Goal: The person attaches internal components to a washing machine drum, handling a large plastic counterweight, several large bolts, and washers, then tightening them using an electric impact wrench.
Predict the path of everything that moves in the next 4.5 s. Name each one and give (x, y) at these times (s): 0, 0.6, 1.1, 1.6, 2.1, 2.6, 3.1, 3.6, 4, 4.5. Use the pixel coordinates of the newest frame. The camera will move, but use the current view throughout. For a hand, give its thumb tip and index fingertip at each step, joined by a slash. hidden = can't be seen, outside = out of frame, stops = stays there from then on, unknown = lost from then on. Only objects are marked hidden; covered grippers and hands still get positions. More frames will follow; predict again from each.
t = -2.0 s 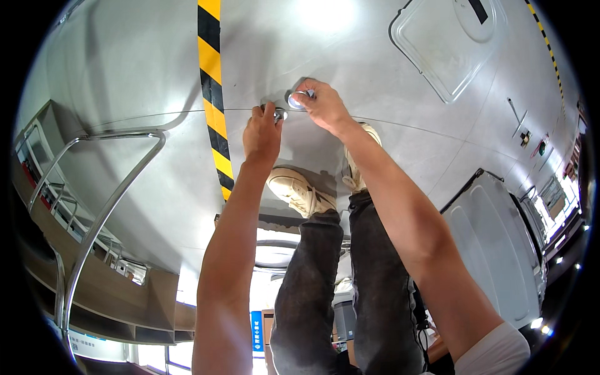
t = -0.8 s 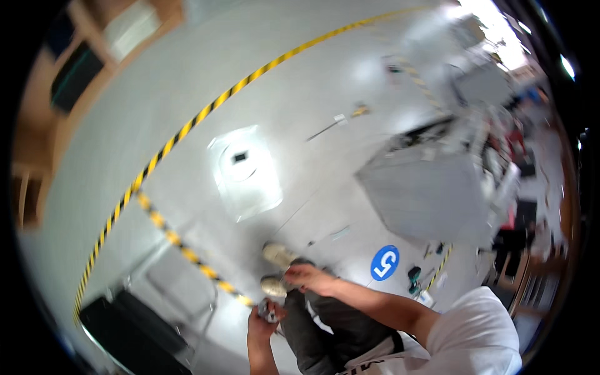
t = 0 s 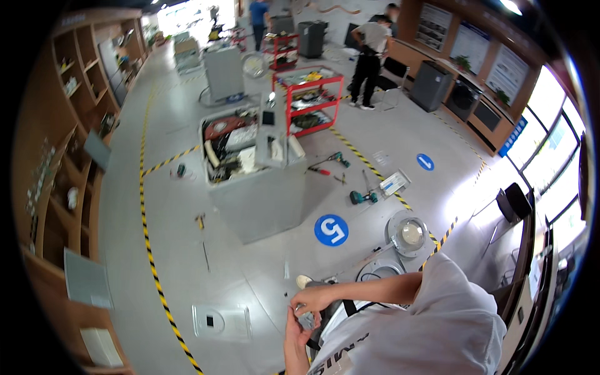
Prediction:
large bolt with wide steel washer: hidden hidden hidden hidden (357, 132) (344, 114) (331, 127) (320, 137) (305, 157) (288, 173)
large bolt with wide steel washer: (307, 320) (298, 279) (312, 215) (347, 193) (347, 148) (341, 126) (337, 125) (323, 138) (312, 162) (308, 164)
left hand: (285, 306)/(307, 305) (287, 272)/(301, 278) (314, 203)/(325, 211) (352, 185)/(356, 189) (352, 142)/(355, 144) (337, 122)/(345, 125) (334, 123)/(336, 125) (319, 137)/(321, 141) (302, 160)/(306, 162) (310, 162)/(312, 165)
right hand: (298, 316)/(297, 310) (309, 260)/(304, 257) (330, 193)/(330, 193) (358, 175)/(360, 175) (359, 135)/(361, 130) (348, 115)/(346, 114) (338, 116)/(333, 113) (322, 134)/(318, 136) (306, 155)/(304, 157) (289, 172)/(287, 174)

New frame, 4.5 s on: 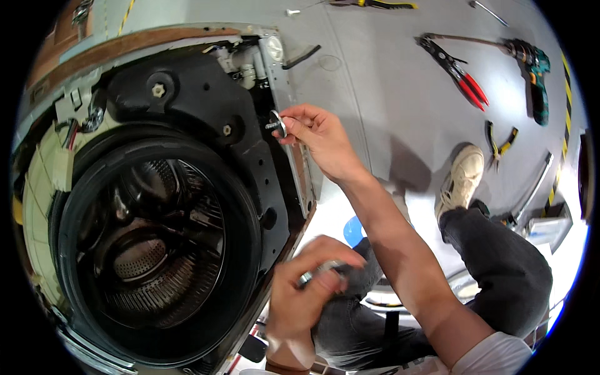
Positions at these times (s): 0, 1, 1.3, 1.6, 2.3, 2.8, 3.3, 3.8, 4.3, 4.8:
large bolt with wide steel washer: (277, 124) (164, 86) (159, 97) (164, 92) (161, 96) stops
large bolt with wide steel washer: hidden hidden hidden hidden hidden hidden hidden hidden (329, 278) (314, 250)
large bolt with wide steel washer: (321, 273) (364, 306) (360, 303) (363, 301) (358, 300) (357, 299) (359, 297) (351, 294) (328, 286) (305, 278)
left hand: (336, 275)/(356, 263) (400, 317)/(408, 299) (392, 313)/(401, 294) (383, 305)/(398, 278) (380, 304)/(396, 275) (378, 305)/(394, 276) (378, 301)/(393, 271) (372, 298)/(389, 271) (331, 276)/(370, 258) (273, 238)/(334, 219)
right hand: (285, 118)/(278, 116) (177, 80)/(177, 69) (173, 88)/(172, 80) (176, 86)/(173, 79) (173, 93)/(171, 84) (175, 92)/(174, 82) (174, 93)/(173, 81) (173, 91)/(175, 80) (173, 92)/(173, 82) (168, 95)/(171, 82)

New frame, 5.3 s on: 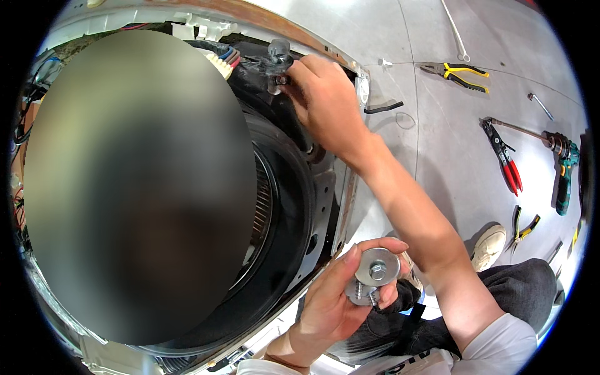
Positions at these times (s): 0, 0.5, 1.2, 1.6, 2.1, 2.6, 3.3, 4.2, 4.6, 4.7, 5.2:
large bolt with wide steel washer: (276, 83) (274, 85) (267, 82) (254, 81) (248, 82) (276, 81) hidden hidden hidden hidden hidden
large bolt with wide steel washer: (377, 267) (376, 269) (357, 271) (338, 269) (332, 259) (363, 265) (327, 277) (306, 300) (295, 282) (292, 282) (285, 279)
large bolt with wide steel washer: hidden hidden hidden hidden hidden hidden hidden (299, 327) (293, 340) (292, 342) (289, 344)
large bolt with wide steel washer: (363, 292) (361, 293) (356, 293) (356, 293) (355, 293) (354, 294) (336, 304) (306, 335) (300, 348) (299, 350) (294, 351)
left hand: (344, 247)/(398, 242) (345, 248)/(396, 242) (313, 243)/(366, 239) (306, 238)/(351, 231) (305, 235)/(350, 222) (312, 242)/(372, 235) (305, 273)/(339, 265) (281, 323)/(290, 303) (276, 336)/(286, 319) (275, 337)/(286, 321) (273, 338)/(284, 324)
right hand: (290, 86)/(294, 81) (285, 86)/(291, 79) (274, 89)/(277, 84) (263, 85)/(266, 81) (253, 82)/(259, 73) (292, 76)/(308, 69) (340, 283)/(334, 267) (312, 298)/(305, 294) (300, 283)/(298, 278) (297, 284)/(296, 278) (290, 282)/(290, 279)

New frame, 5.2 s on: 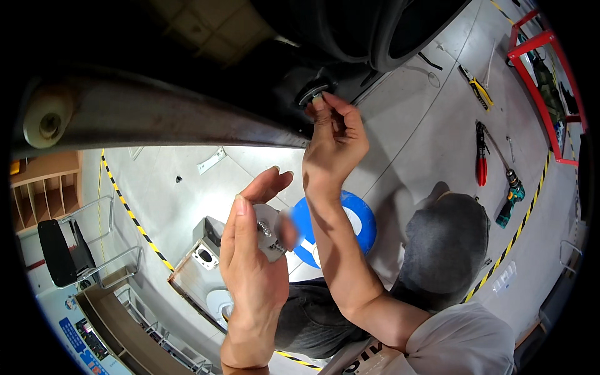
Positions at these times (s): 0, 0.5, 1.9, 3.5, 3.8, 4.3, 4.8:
large bolt with wide steel washer: (314, 94) (305, 93) (299, 99) stops
large bolt with wide steel washer: (266, 228) (264, 227) (285, 216) (283, 210) (284, 210) (285, 208) (281, 199)
large bolt with wide steel washer: (274, 247) (271, 249) hidden (294, 236) (293, 235) (294, 233) (291, 225)
left hand: (237, 199)/(271, 173) (238, 197)/(272, 174) (259, 190)/(280, 184) (264, 180)/(302, 166) (258, 179)/(298, 166) (262, 176)/(303, 165) (255, 169)/(298, 158)
right hand: (320, 102)/(322, 98) (314, 108)/(319, 101) (298, 102)/(304, 111) (302, 97)/(308, 106) (302, 101)/(306, 108) (303, 98)/(307, 112) (312, 102)/(318, 115)

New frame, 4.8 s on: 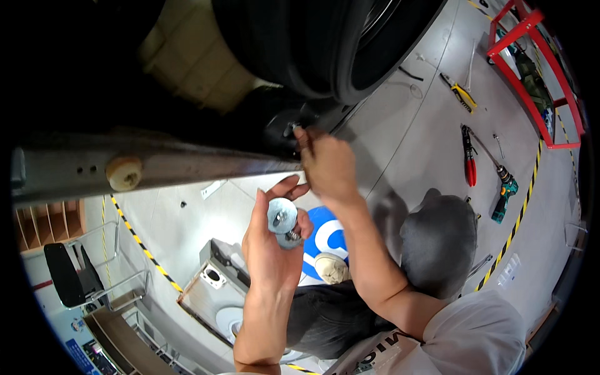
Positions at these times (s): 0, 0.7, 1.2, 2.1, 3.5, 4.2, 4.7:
large bolt with wide steel washer: (281, 216) (334, 185) (366, 164) (366, 145) (337, 102) stops
large bolt with wide steel washer: (291, 237) (335, 210) hidden hidden (320, 175) (322, 178) (324, 178)
left hand: (257, 192)/(293, 181) (312, 164)/(334, 160) (359, 157)/(353, 156) (365, 136)/(361, 142) (312, 140)/(320, 152) stops
right hand: (302, 131)/(309, 141) (342, 188)/(342, 171) (366, 167)/(370, 151) (374, 150)/(363, 146) (338, 112)/(343, 108) (341, 111)/(345, 109) (340, 106)/(342, 110)

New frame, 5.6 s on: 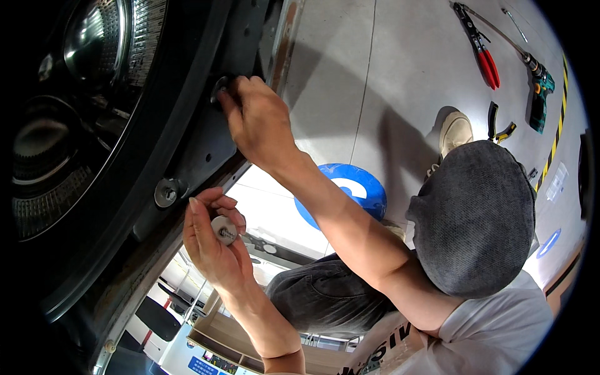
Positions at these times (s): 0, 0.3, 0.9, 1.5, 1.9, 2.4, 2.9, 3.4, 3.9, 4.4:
large bolt with wide steel washer: (224, 231) (225, 231) (228, 230) (228, 233) (227, 234) (228, 234) (231, 231) (238, 224) (244, 212) (259, 191)
left hand: (188, 206)/(216, 190) (187, 205)/(216, 191) (191, 205)/(220, 191) (190, 209)/(220, 192) (191, 206)/(221, 193) (191, 205)/(223, 194) (188, 205)/(225, 189) (189, 200)/(228, 183) (192, 198)/(232, 168) (236, 178)/(245, 142)
right hand: (225, 99)/(235, 100) (225, 97)/(232, 91) (225, 95)/(232, 95) (225, 87)/(236, 92) (224, 91)/(235, 92) (221, 93)/(233, 93) (223, 88)/(235, 95) (224, 88)/(237, 92) (235, 84)/(250, 91) (273, 206)/(260, 165)

